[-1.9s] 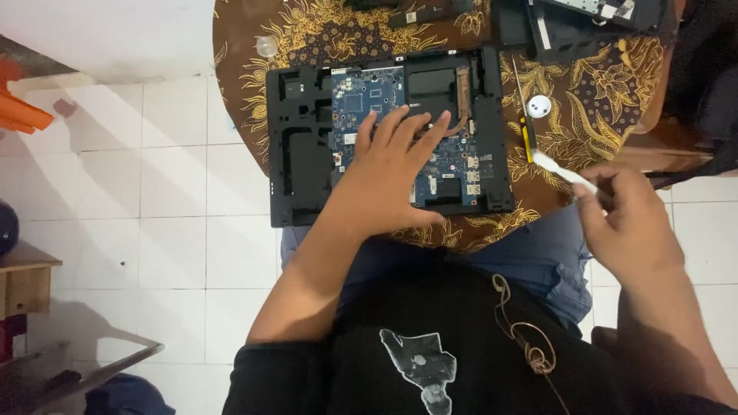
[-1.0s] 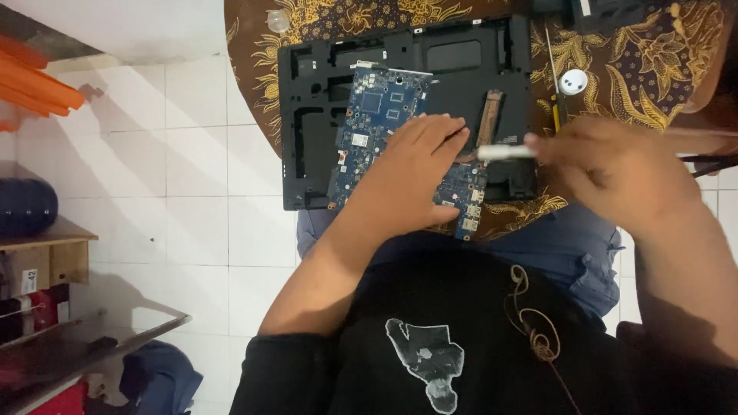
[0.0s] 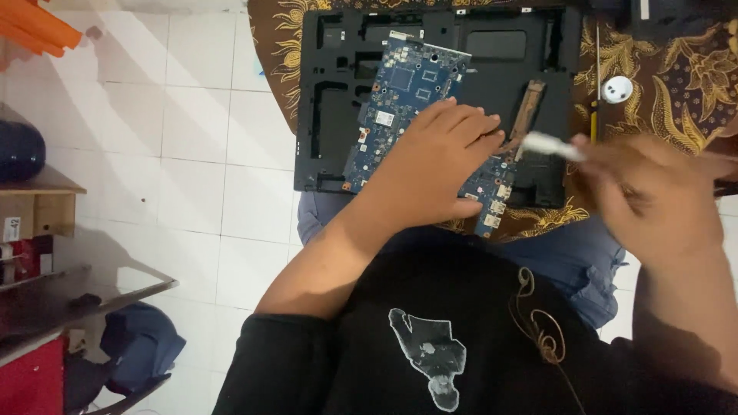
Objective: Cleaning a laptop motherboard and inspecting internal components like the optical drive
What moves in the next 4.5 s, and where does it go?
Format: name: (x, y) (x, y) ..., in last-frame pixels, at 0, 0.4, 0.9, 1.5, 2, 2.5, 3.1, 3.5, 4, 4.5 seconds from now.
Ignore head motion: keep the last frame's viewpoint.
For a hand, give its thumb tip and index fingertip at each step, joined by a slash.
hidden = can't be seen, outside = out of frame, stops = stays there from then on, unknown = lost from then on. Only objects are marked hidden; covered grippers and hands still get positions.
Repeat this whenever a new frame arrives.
white toothbrush: (573, 153) (709, 73) (709, 79) (717, 103) (717, 103) (717, 103) hidden hidden hidden hidden
blue laptop motherboard: (424, 133) (434, 131) (438, 124) (441, 122) (457, 120) (466, 118) (461, 112) (463, 104) stops
yellow and black screwdriver: (596, 106) (596, 106) (596, 106) (596, 106) (596, 106) (596, 106) (705, 66) outside outside outside
left hand: (480, 207)/(501, 136) (489, 206)/(510, 137) (481, 199)/(494, 106) (397, 139)/(361, 96) (398, 141)/(377, 120) (440, 174)/(409, 90) (471, 202)/(457, 99) (473, 153)/(465, 99) (470, 137)/(469, 94) (466, 135)/(468, 94)
right hand: (594, 165)/(579, 153) (710, 102)/(726, 56) (691, 95)/(713, 61) (492, 229)/(539, 135) (530, 213)/(570, 105) (586, 144)/(615, 137) (702, 108)/(678, 101) (610, 38)/(602, 21) (539, 24)/(536, 12) (537, 36)/outside

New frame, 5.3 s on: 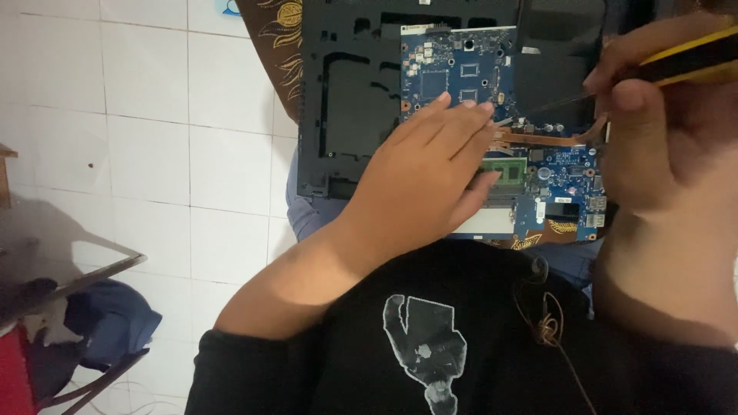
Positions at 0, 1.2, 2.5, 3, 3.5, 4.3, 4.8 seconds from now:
yellow and black screwdriver: (628, 76) (595, 103) (531, 117) (523, 137) (509, 134) (495, 140) (566, 128)
left hand: (494, 175)/(499, 133) (493, 177)/(499, 134) (496, 243)/(463, 155) (497, 244)/(465, 154) (487, 243)/(460, 157) (491, 227)/(459, 170) (486, 208)/(457, 181)
right hand: (618, 95)/(607, 74) (597, 122)/(682, 54) (528, 100)/(607, 56) (527, 108)/(604, 82) (533, 110)/(590, 78) (560, 114)/(578, 81) (591, 124)/(592, 81)

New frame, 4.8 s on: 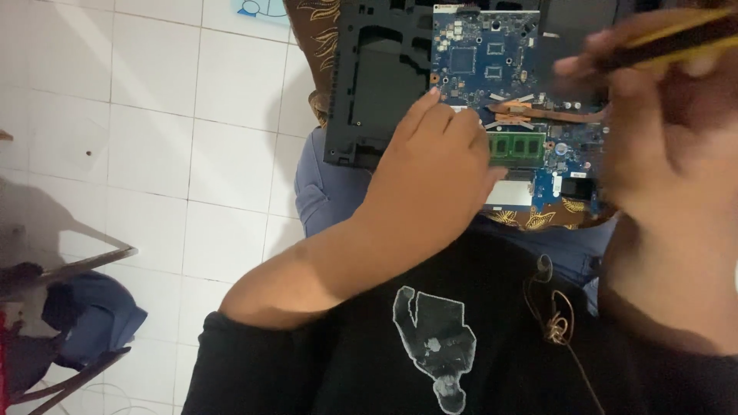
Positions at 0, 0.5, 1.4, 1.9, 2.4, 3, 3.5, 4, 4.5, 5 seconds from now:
blue laptop motherboard: (512, 111) (511, 109) (510, 111) (509, 110) (511, 110) (511, 110) (512, 110) (513, 108) (499, 132) (495, 122)
yellow and black screwdriver: (605, 62) (569, 95) (566, 103) (542, 103) (646, 98) (637, 105) (622, 115) (711, 131) outside (700, 144)
left hand: (505, 177)/(478, 151) (445, 139)/(461, 150) (445, 139)/(461, 147) (492, 162)/(477, 130) (491, 161)/(472, 134) (487, 165)/(474, 130) (488, 167)/(473, 132) (485, 228)/(488, 116) (459, 230)/(483, 148) (471, 221)/(501, 145)
right hand: (619, 75)/(619, 39) (585, 108)/(656, 55) (587, 110)/(638, 63) (563, 122)/(606, 71) (634, 110)/(638, 81) (627, 120)/outside (676, 132)/(710, 85) (716, 144)/(692, 111) (727, 160)/outside (684, 148)/(704, 114)

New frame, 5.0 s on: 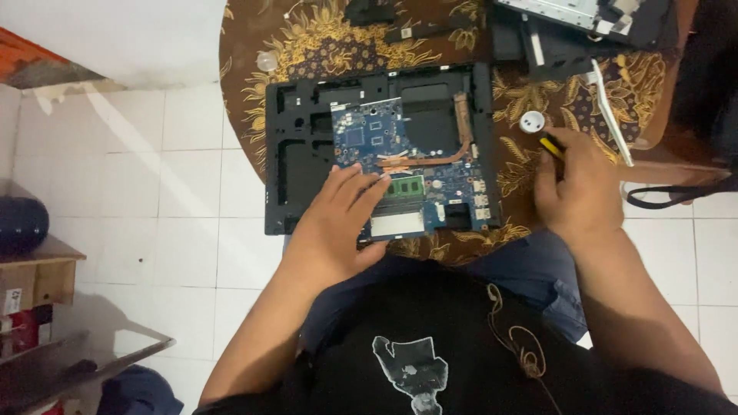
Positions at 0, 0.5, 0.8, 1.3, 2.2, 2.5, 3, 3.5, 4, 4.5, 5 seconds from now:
white toothbrush: (608, 112) (608, 112) (608, 112) (608, 112) (608, 112) (608, 112) (608, 112) (608, 112) (655, 107) (442, 198) (480, 205)
yellow and black screwdriver: (558, 151) (550, 155) (550, 155) (553, 158) (555, 159) (564, 150) (612, 118) (558, 111) (558, 129) stops
black optical drive bezel strip: (424, 30) (424, 30) (424, 30) (424, 30) (442, 31) (443, 30) (475, 70) (438, 159) (409, 198) (375, 228) (400, 239)
left hand: (387, 243)/(386, 180) (387, 230)/(396, 176) (407, 242)/(406, 168) (369, 33)/(380, 5) (412, 31)/(411, 21) (415, 37)/(412, 26) (442, 91)/(440, 81) (409, 181)/(436, 172) (389, 192)/(419, 209) (372, 210)/(407, 190) (387, 232)/(429, 201)
right hand: (547, 156)/(551, 128) (543, 162)/(538, 134) (543, 164)/(537, 135) (545, 166)/(540, 139) (544, 165)/(539, 140) (557, 158)/(568, 127) (603, 128)/(616, 105) (575, 146)/(553, 113) (658, 132)/(665, 132) (488, 221)/(449, 192) (494, 225)/(483, 213)

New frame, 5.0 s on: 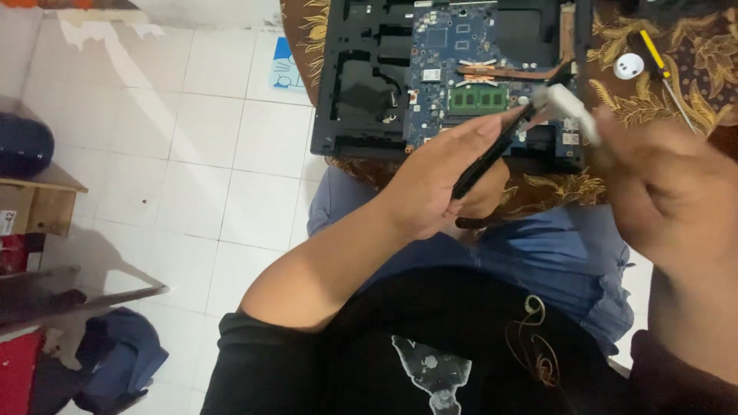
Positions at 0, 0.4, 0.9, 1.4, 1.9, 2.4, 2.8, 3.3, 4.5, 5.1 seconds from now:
white toothbrush: (586, 124) (599, 122) (567, 153) (577, 158) (567, 161) (540, 204) (531, 208) (594, 153) (667, 62) (600, 96)
black optical drive bezel strip: (510, 131) (514, 135) (514, 135) (519, 151) (519, 141) (518, 143) (508, 127) (527, 158) (518, 132) (483, 92)
left hand: (488, 128)/(529, 113) (494, 132)/(543, 111) (492, 138)/(541, 134) (496, 145)/(548, 123) (497, 134)/(555, 115) (497, 142)/(528, 122) (483, 139)/(498, 112) (510, 156)/(507, 207) (498, 130)/(497, 176) (476, 107)/(472, 148)
right hand: (598, 150)/(587, 135) (601, 153)/(605, 111) (592, 184)/(574, 142) (597, 185)/(586, 146) (600, 181)/(577, 149) (581, 203)/(545, 188) (564, 217)/(540, 193) (608, 161)/(610, 140) (686, 108)/(687, 60) outside

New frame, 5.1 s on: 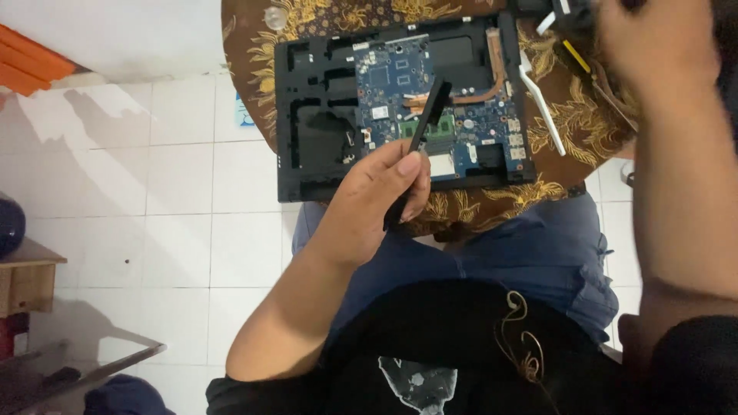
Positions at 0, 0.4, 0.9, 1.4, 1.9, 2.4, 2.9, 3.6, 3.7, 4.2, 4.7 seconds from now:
black optical drive bezel strip: (417, 150) (392, 136) (400, 136) (407, 135) (413, 135) (413, 135) (410, 138) (412, 143) stops
small white bottle cap: (545, 23) (546, 26) (538, 42) (541, 37) (552, 77) stops
left hand: (417, 158)/(423, 191) (391, 142)/(402, 174) (400, 140)/(410, 174) (405, 145)/(414, 175) (410, 146)/(418, 176) (410, 149)/(417, 180) (406, 152)/(415, 180) (410, 159)/(414, 190) stops
right hand: outside (565, 17)/outside (548, 37)/(546, 40) (551, 42)/(551, 45) (618, 45)/(610, 26) (558, 53)/(537, 49) (557, 69)/(537, 65) (549, 41)/(547, 37) (569, 37)/(569, 41) (567, 67)/(563, 69) (576, 70)/(563, 67)

